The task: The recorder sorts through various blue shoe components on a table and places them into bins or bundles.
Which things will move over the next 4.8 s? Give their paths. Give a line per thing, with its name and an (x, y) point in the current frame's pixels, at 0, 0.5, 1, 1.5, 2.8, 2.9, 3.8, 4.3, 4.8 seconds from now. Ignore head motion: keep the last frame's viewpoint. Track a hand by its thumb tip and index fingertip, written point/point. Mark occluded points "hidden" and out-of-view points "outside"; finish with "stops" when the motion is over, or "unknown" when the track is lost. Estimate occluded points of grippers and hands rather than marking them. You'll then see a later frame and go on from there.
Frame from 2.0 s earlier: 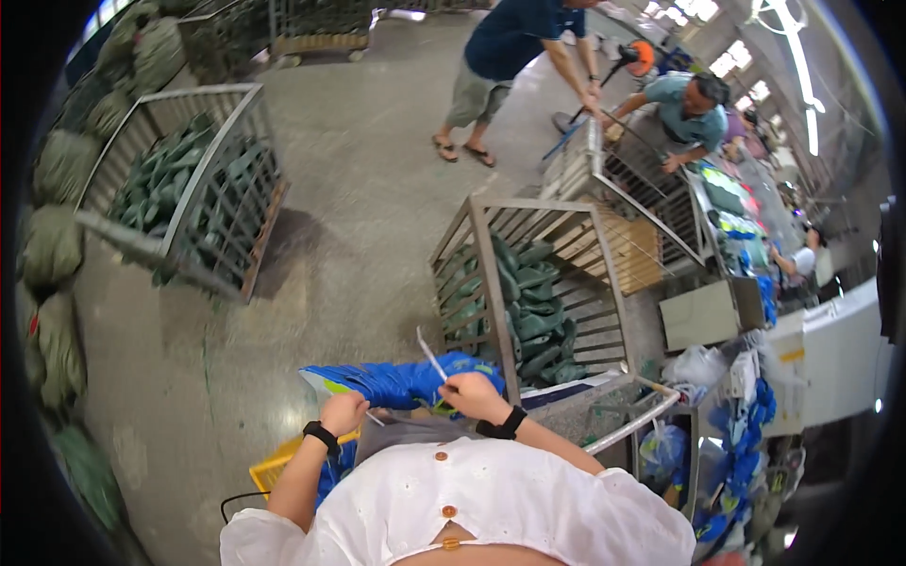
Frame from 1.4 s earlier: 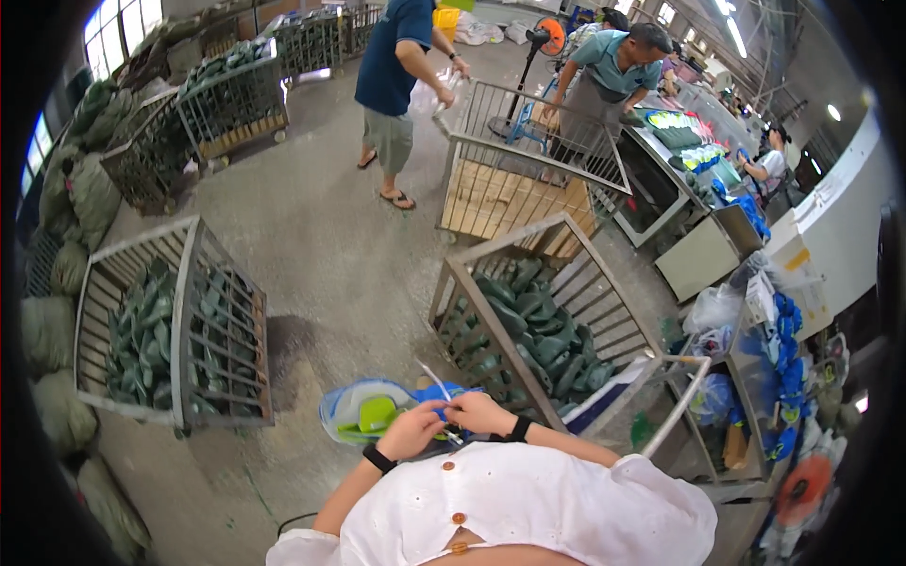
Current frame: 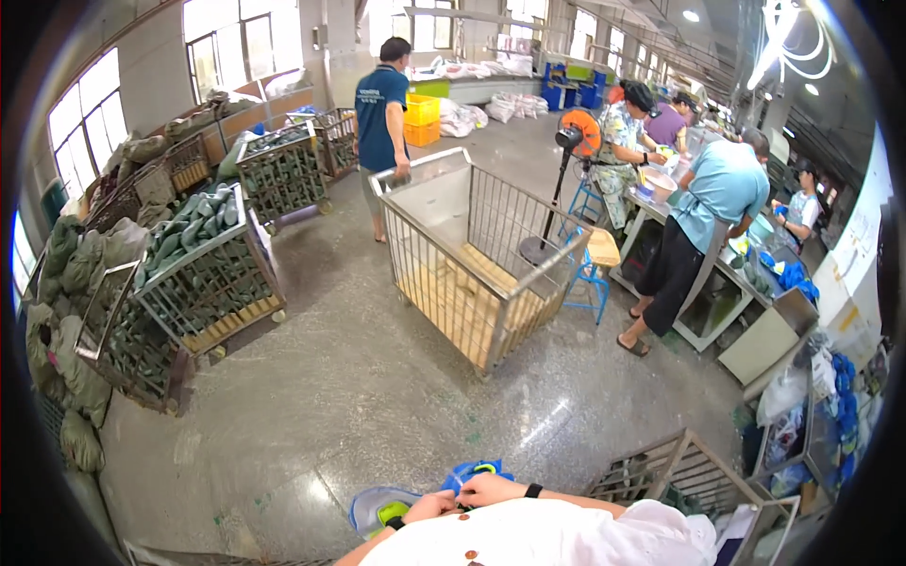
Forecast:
bundle of blue shoe uppers: (456, 484) (440, 369) (430, 280) (468, 219) (491, 174) (495, 173) (532, 153) (551, 146) (636, 122)
white tie string: (457, 485) (447, 368) (431, 245) (466, 191) hidden hidden (556, 147) (575, 134) (625, 105)
black thread snips: hidden hidden hidden hidden hidden hidden (563, 136) (584, 123) (629, 100)
left hand: (459, 518)/(456, 516) (446, 383)/(439, 386) (439, 269)/(438, 270) (456, 202)/(456, 205) (463, 159)/(462, 161) (466, 158)/(468, 160) (500, 142)/(500, 142) (539, 129)/(540, 131) (613, 102)/(615, 104)
right hand: (460, 500)/(464, 500) (453, 363)/(458, 367) (435, 249)/(439, 253) (468, 188)/(467, 193) (528, 172)/(529, 176) (537, 168)/(538, 173) (562, 135)/(559, 137) (582, 121)/(580, 124) (628, 99)/(628, 103)

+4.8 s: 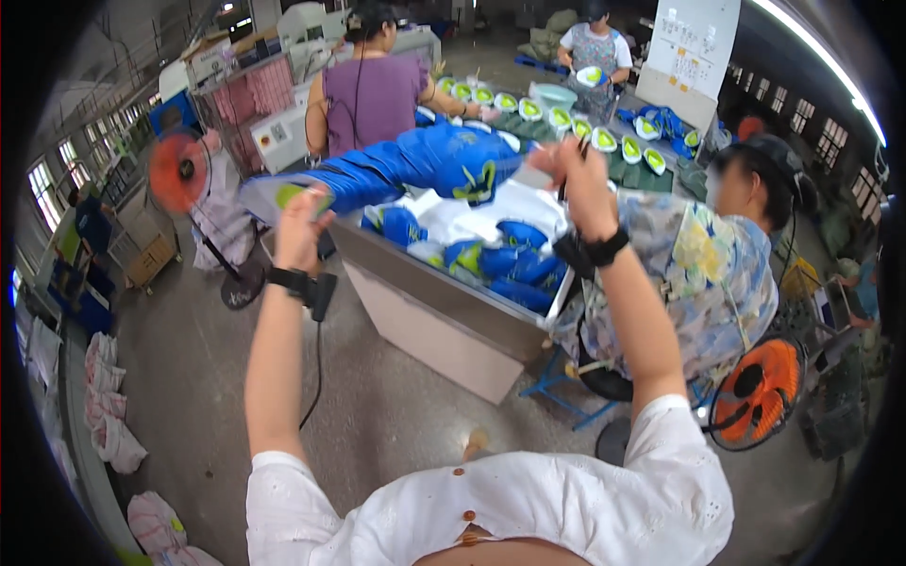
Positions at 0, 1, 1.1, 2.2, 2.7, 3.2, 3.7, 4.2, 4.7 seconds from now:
bundle of blue shoe uppers: (401, 163) (455, 222) (455, 222) (455, 222) hidden hidden hidden hidden hidden
white tie string: (535, 173) (352, 424) (350, 428) (699, 565) (774, 522) (824, 449) (837, 406) (837, 370) (836, 343)
black thread snips: (582, 149) (449, 513) (454, 515) outside (760, 548) (829, 464) (855, 416) (857, 374) (850, 336)
left hand: (308, 198)/(321, 197) (349, 487)/(347, 483) (352, 489)/(349, 485) outside (785, 502)/(781, 507) (812, 439)/(808, 441) (814, 397)/(811, 398) (806, 383)/(803, 383) (807, 357)/(804, 356)
right hand: (562, 144)/(545, 153) (447, 519)/(447, 509) (451, 522)/(451, 511) outside (761, 544)/(758, 545) (836, 457)/(834, 461) (855, 410)/(855, 410) (856, 369)/(855, 370) (849, 333)/(849, 333)

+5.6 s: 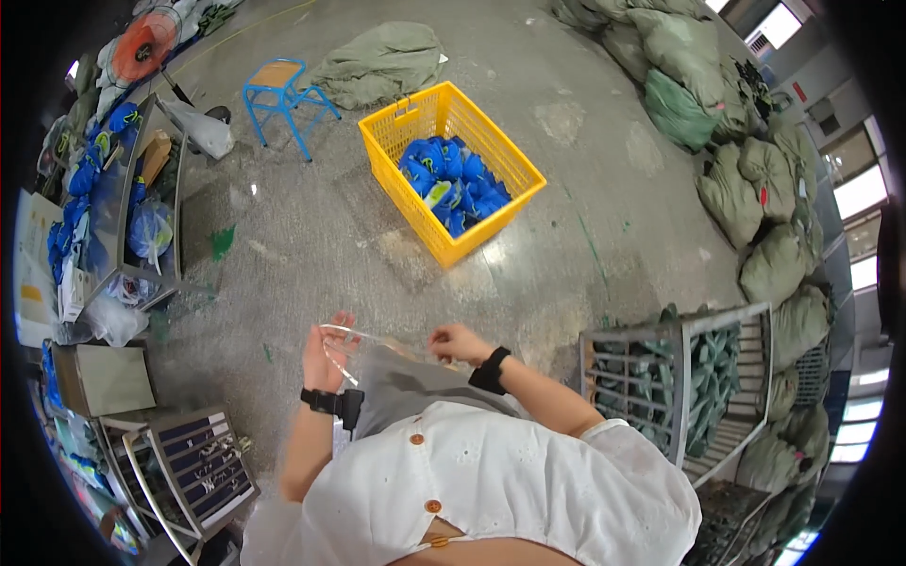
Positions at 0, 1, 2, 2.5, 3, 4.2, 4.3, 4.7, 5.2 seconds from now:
white tie string: (347, 334) hidden hidden hidden hidden hidden hidden hidden (66, 258)
black thread snips: (440, 338) hidden outside (131, 14) hidden hidden hidden (130, 147) (80, 185)
large stack of blue shoe uppers: (447, 181) (435, 165) (354, 40) (132, 131) (76, 249) (76, 251) (75, 252) (74, 247) (65, 233)
small bundle of blue shoe uppers: (446, 202) (443, 184) (350, 8) (118, 62) (63, 164) (80, 185) (93, 187) (110, 181) (73, 177)
left hand: (312, 324)/(329, 331) (316, 399)/(314, 408) (294, 258)/(294, 260) (230, 280)/(234, 287) (153, 283)/(156, 290) (100, 240)/(93, 257) (102, 253)/(96, 271) (102, 251)/(93, 263) (78, 222)/(76, 222)
right hand: (434, 348)/(433, 347) (443, 217)/(444, 217) (358, 1)/(362, 1) (121, 28)/(124, 32) (65, 126)/(68, 129) (110, 187)/(111, 185) (118, 167)/(120, 164) (131, 154)/(130, 152) (82, 185)/(76, 190)

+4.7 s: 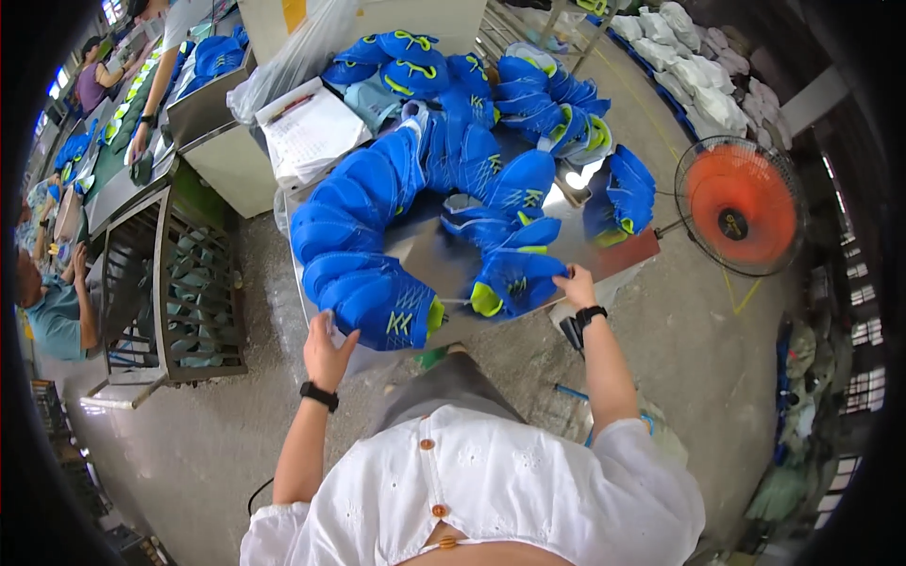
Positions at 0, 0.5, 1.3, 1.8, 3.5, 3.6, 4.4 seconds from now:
white tie string: hidden (318, 209) (315, 223) (266, 240) (388, 176) (386, 174) (387, 163)
black thread snips: (569, 272) (505, 158) (413, 185) (494, 154) (426, 173) (426, 172) (409, 187)
large stack of blue shoe uppers: (347, 233) (374, 184) (337, 229) (338, 251) (343, 239) (343, 239) (334, 229)
small bundle of blue shoe uppers: (510, 241) (497, 222) (491, 215) (483, 195) (490, 207) (491, 206) (488, 199)
left hand: (352, 332)/(326, 310) (412, 206)/(415, 189) (395, 204)/(396, 204) (346, 205)/(341, 206) (398, 183)/(391, 191) (396, 181)/(389, 190) (396, 171)/(391, 179)
right hand: (557, 277)/(560, 271) (505, 168)/(495, 148) (421, 184)/(410, 178) (495, 151)/(493, 151) (441, 178)/(426, 168) (436, 179)/(421, 166) (410, 193)/(414, 194)

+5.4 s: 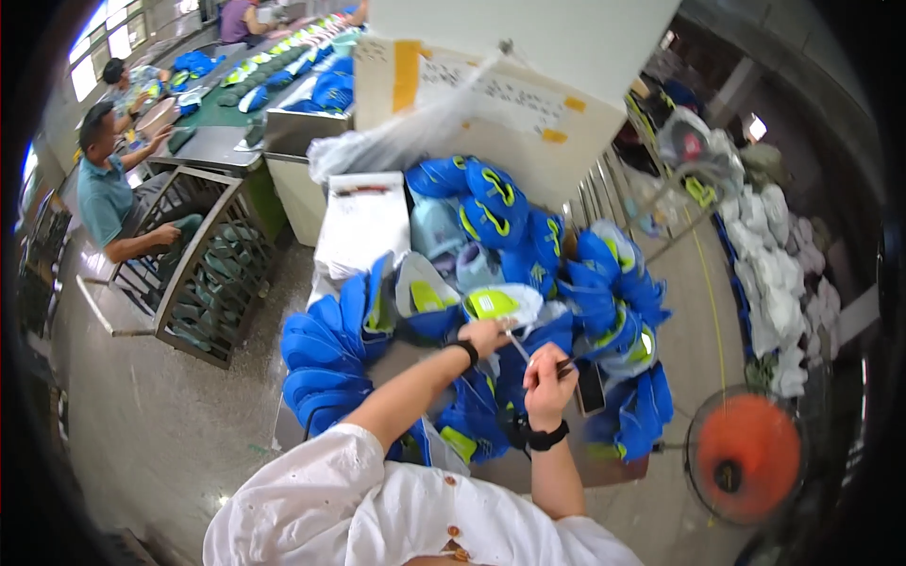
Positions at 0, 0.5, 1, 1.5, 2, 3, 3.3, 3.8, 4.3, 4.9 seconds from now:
black thread snips: (561, 369) (575, 380) (438, 441) (422, 452) (417, 386) (375, 337) (318, 326) (218, 300) (262, 146) hidden
large stack of blue shoe uppers: (328, 347) (328, 347) (323, 361) (331, 366) (329, 360) (329, 364) (272, 349) (217, 281) (255, 149) (304, 59)
left hand: (510, 339)/(514, 323) (476, 329)/(483, 312) (362, 463)/(344, 412) (330, 434)/(313, 399) (325, 435)/(277, 388) (315, 436)/(294, 371) (234, 416)/(239, 340) (195, 359)/(179, 303) (224, 223)/(214, 181) (266, 113)/(269, 84)
right hand: (548, 355)/(537, 371) (586, 367)/(584, 363) (422, 441)/(409, 425) (421, 454)/(426, 453) (408, 388)/(412, 375) (353, 337)/(370, 336) (283, 363)/(293, 367) (205, 297)/(214, 305) (249, 149)/(257, 154) (306, 47)/(324, 46)

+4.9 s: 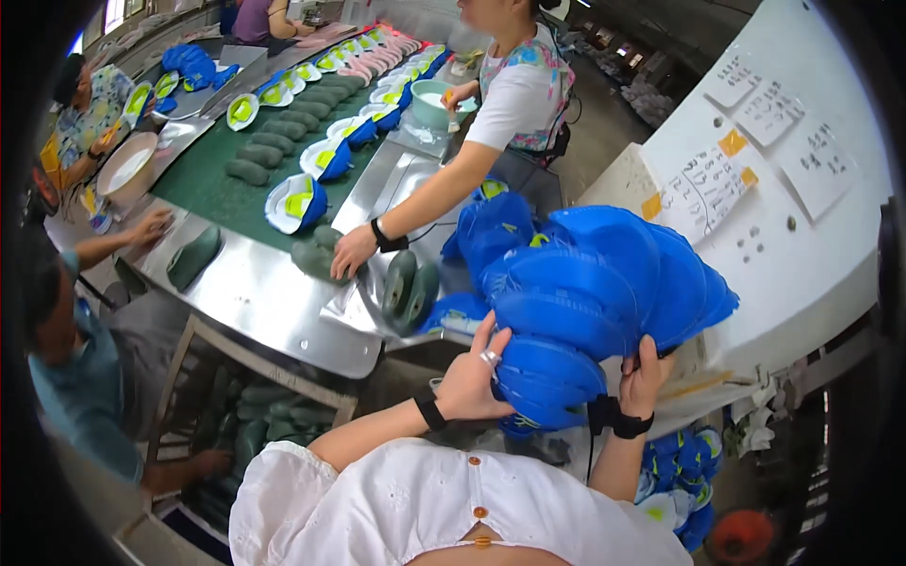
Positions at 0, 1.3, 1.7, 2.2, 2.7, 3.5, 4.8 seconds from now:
white tie string: hidden hidden hidden hidden (519, 250) (587, 545) hidden
black thread snips: hidden (523, 178) (530, 203) (540, 241) (658, 445) outside outside
large stack of blue shoe uppers: (587, 297) (478, 208) (441, 220) (441, 232) (482, 241) stops
small bundle of blue shoe uppers: (672, 516) (672, 516) (672, 516) (672, 516) (672, 516) (647, 544) outside
left hand: (515, 401)/(510, 330) (479, 246)/(440, 205) (432, 241)/(402, 216) (452, 266)/(449, 235) (523, 270)/(531, 257) (632, 542)/(642, 524) outside
right hand: (650, 337)/(656, 325) (506, 175)/(514, 185) (456, 196)/(461, 199) (522, 244)/(512, 238) (653, 435)/(638, 423) outside outside

